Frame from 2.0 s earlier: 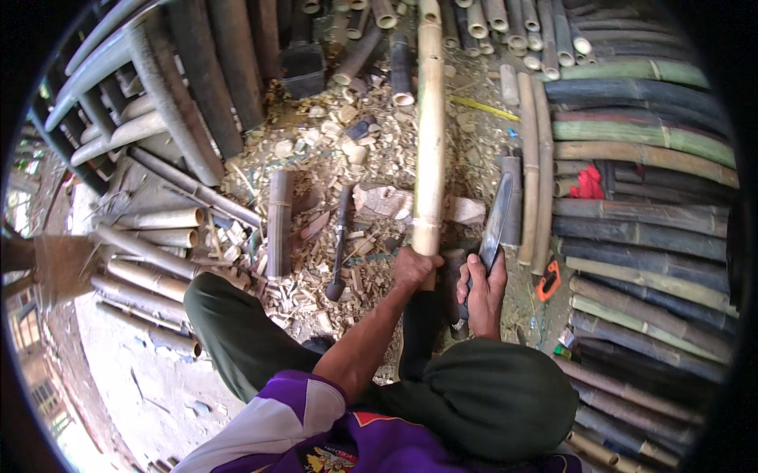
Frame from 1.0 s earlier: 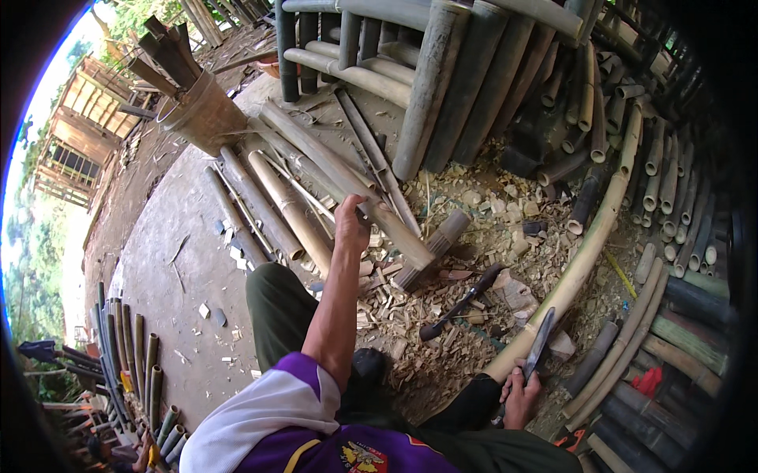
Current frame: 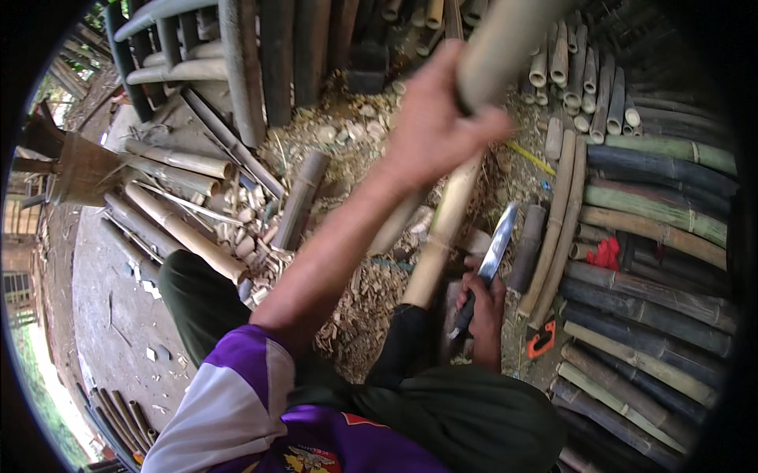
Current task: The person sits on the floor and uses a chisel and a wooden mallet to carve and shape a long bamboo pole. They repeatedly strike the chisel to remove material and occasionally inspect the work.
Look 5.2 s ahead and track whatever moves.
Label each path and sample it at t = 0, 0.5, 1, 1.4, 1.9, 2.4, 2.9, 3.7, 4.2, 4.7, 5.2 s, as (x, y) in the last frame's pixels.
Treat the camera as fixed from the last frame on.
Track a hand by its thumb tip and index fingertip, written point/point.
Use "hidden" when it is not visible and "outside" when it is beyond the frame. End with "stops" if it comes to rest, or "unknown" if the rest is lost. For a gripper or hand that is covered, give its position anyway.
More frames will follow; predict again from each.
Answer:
long knife with black handle: (489, 265) (507, 236) (500, 264) (495, 283) (488, 305) (453, 262) (426, 190) (421, 200) (416, 200) (423, 206) (429, 198)
medium-length tan bamboo tube: (456, 112) (544, 253) (537, 247) (544, 245) (309, 140) (305, 188) stops
wooden club mallet: hidden (452, 314) (452, 314) (452, 314) (452, 314) (447, 318) (443, 322) (562, 242) (587, 142) (570, 153) (548, 223)
left hand: (511, 114)/(486, 74) (594, 308)/(613, 269) (598, 292)/(609, 258) (590, 281)/(603, 253) (306, 154)/(298, 142) (439, 283)/(441, 256) (414, 191)/(392, 185) (413, 203)/(388, 191) (412, 205)/(382, 187) (412, 209)/(386, 199) (412, 193)/(400, 181)
right hand: (466, 276)/(470, 268) (479, 262)/(484, 253) (501, 245)/(496, 246) (505, 264)/(510, 265) (490, 305)/(480, 310) (460, 268)/(463, 252) (427, 347)/(451, 339) (537, 280)/(559, 251) (548, 171)/(576, 161) (516, 193)/(539, 171) (535, 259)/(538, 245)

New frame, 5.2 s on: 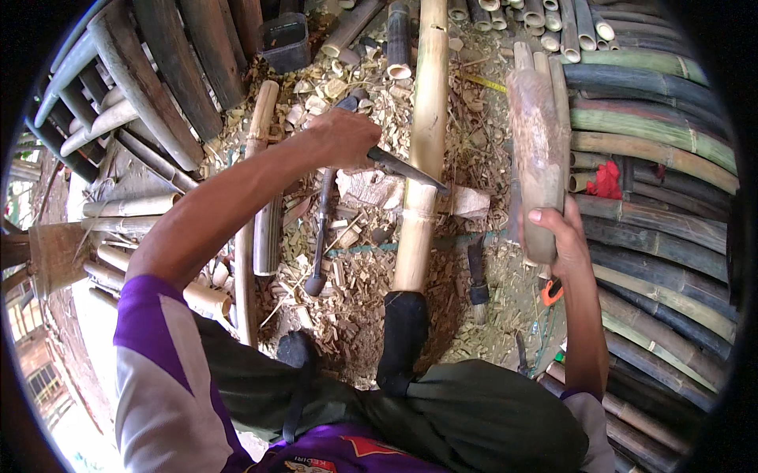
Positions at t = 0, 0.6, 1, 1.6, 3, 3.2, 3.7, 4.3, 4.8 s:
long knife with black handle: (388, 162) (371, 218) (368, 216) (370, 212) (355, 222) (388, 166) (380, 172) (378, 172) (369, 178)
wooden club mallet: (537, 163) (517, 188) (432, 304) (440, 319) (454, 219) (533, 163) (511, 141) (444, 170) (449, 158)
left hand: (367, 163)/(350, 154) (341, 215)/(340, 209) (334, 213)/(334, 212) (334, 211)/(336, 207) (358, 221)/(348, 214) (377, 174)/(340, 178) (368, 178)/(340, 175) (379, 179)/(345, 172) (368, 185)/(339, 178)
right hand: (531, 212)/(530, 189) (511, 234)/(511, 212) (487, 260)/(479, 234) (470, 250)/(460, 239) (487, 274)/(494, 227) (530, 226)/(526, 188) (503, 211)/(515, 170) (470, 210)/(475, 174) (454, 199)/(459, 171)

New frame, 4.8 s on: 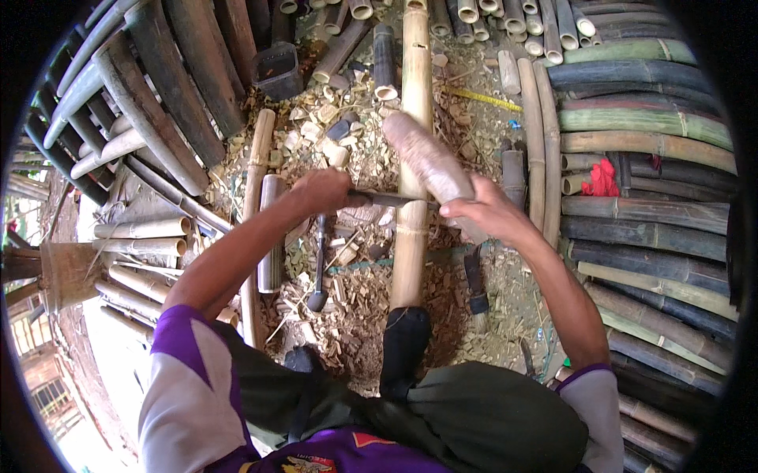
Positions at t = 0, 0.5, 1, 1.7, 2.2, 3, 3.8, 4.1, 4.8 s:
long knife with black handle: (367, 196) (370, 229) (370, 224) (327, 135) (326, 156) (321, 164) stops
wooden club mallet: (436, 173) (460, 172) (431, 286) (482, 207) (443, 307) stops
short carving knife with thick wrapped handle: (476, 289) (476, 289) (476, 289) (476, 289) (474, 283) (445, 258) (468, 228) (426, 266) (365, 231)
left hand: (367, 203)/(341, 198) (345, 232)/(342, 226) (337, 224)/(339, 221) (330, 160)/(316, 162) (323, 193)/(304, 174) (450, 293)/(485, 256) (482, 237)/(480, 175) (453, 257)/(479, 210) (336, 241)/(339, 232)
right hand: (446, 212)/(451, 186) (468, 225)/(478, 190) (452, 233)/(441, 224) (471, 258)/(496, 232) (466, 304)/(486, 285) (451, 258)/(445, 251) (466, 232)/(463, 215) (430, 255)/(425, 246) (405, 229)/(387, 232)

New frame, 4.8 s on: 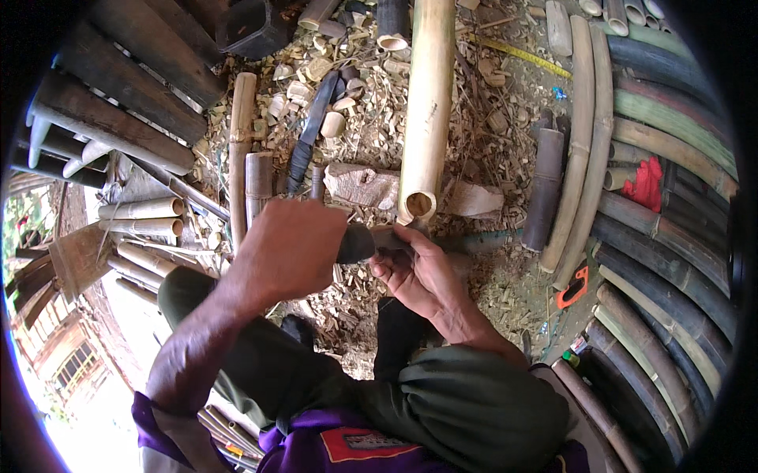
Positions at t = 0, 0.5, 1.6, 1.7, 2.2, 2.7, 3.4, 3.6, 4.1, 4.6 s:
medium-length tan bamboo tube: (239, 199) (239, 199) (239, 199) (239, 199) (239, 199) (239, 199) (239, 199) (239, 199) (246, 201) (311, 167)
short carving knife with thick wrapped handle: (349, 242) (398, 285) (412, 227) (400, 225) (386, 276) (469, 266) (479, 176) (475, 187) (487, 260) (480, 306)
left hand: (317, 251)/(320, 239) (408, 316)/(386, 294) (368, 234)/(365, 223) (350, 233)/(349, 225) (379, 303)/(363, 290) (468, 340)/(490, 306) (475, 197)/(465, 130) (455, 220)/(453, 147) (253, 221)/(240, 215) (328, 226)/(327, 179)
right hand: (404, 226)/(381, 231) (411, 245)/(409, 254) (423, 209)/(407, 204) (421, 208)/(402, 202) (406, 236)/(396, 248) (455, 254)/(452, 251) (459, 184)/(453, 161) (454, 180)/(448, 165) (478, 252)/(493, 242) (389, 294)/(403, 262)

